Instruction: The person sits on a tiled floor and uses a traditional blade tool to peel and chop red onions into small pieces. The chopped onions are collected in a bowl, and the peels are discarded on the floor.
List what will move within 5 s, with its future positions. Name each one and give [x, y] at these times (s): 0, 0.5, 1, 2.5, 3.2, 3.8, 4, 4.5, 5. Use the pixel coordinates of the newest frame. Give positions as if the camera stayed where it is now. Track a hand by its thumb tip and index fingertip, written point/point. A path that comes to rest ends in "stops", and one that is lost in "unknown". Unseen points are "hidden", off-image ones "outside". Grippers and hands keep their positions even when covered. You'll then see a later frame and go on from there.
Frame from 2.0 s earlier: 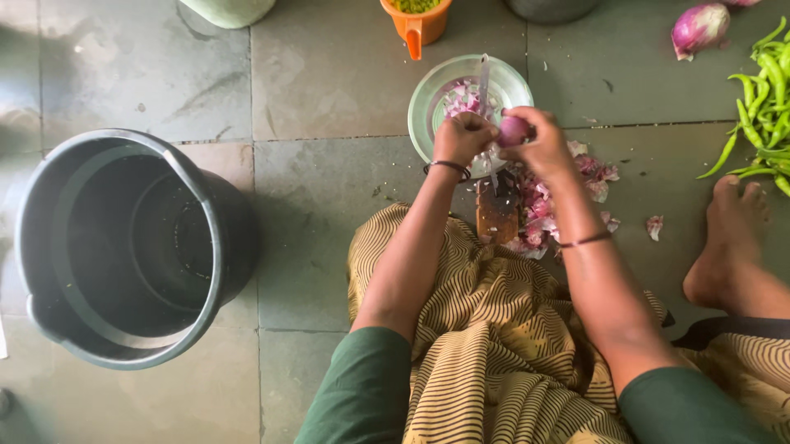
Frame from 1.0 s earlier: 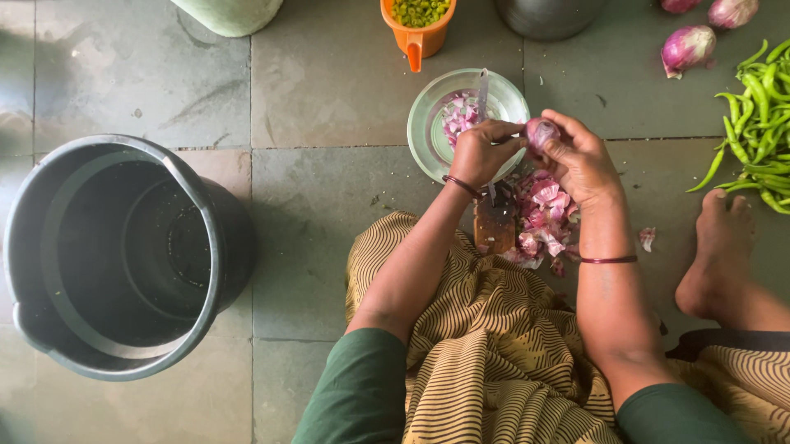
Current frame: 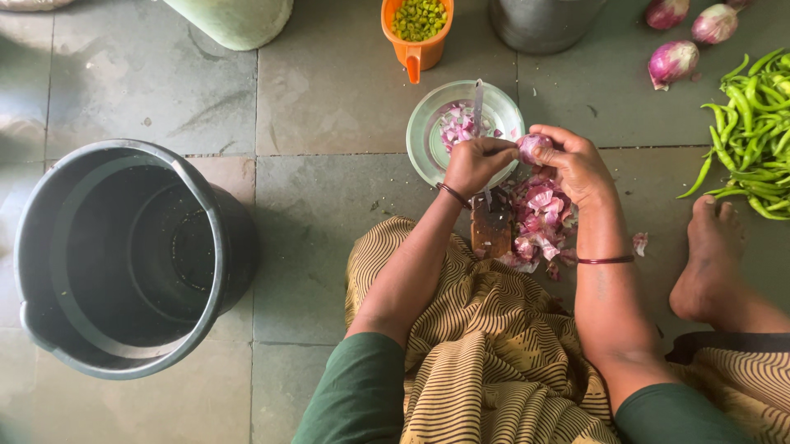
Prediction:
red onion: [535, 148] [533, 154] [536, 144] [536, 142] [539, 140] [580, 145] [568, 145] [537, 142] [538, 143]
left hand: [512, 155]/[511, 147] [503, 147]/[505, 149] [518, 150]/[517, 149] [512, 146]/[511, 142] [504, 144]/[508, 144] [512, 182]/[513, 179] [531, 215]/[545, 196] [520, 150]/[517, 141] [530, 159]/[522, 130]
right hand: [535, 148]/[530, 131] [542, 151]/[529, 137] [548, 146]/[539, 131] [531, 158]/[535, 121] [535, 153]/[540, 121] [589, 163]/[590, 122] [578, 168]/[582, 115] [537, 159]/[543, 126] [528, 160]/[536, 133]

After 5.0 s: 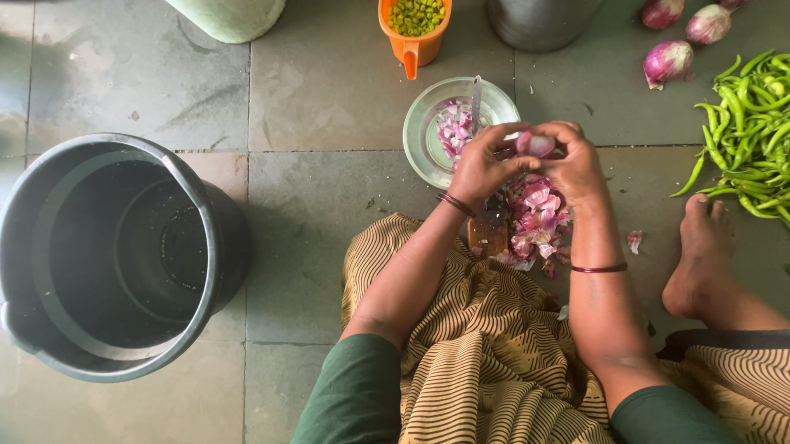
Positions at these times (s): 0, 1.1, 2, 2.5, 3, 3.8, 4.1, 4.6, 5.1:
left hand: [528, 159]/[519, 131] [519, 149]/[516, 141] [520, 152]/[519, 132] [511, 147]/[510, 128] [510, 150]/[507, 142] [503, 147]/[501, 142] [505, 147]/[503, 143] [507, 155]/[501, 150] [491, 146]/[486, 145]
right hand: [525, 160]/[533, 134] [539, 161]/[552, 132] [565, 135]/[550, 124] [550, 143]/[539, 126] [532, 158]/[537, 128] [529, 155]/[534, 129] [524, 157]/[535, 130] [515, 162]/[527, 128] [548, 167]/[554, 128]

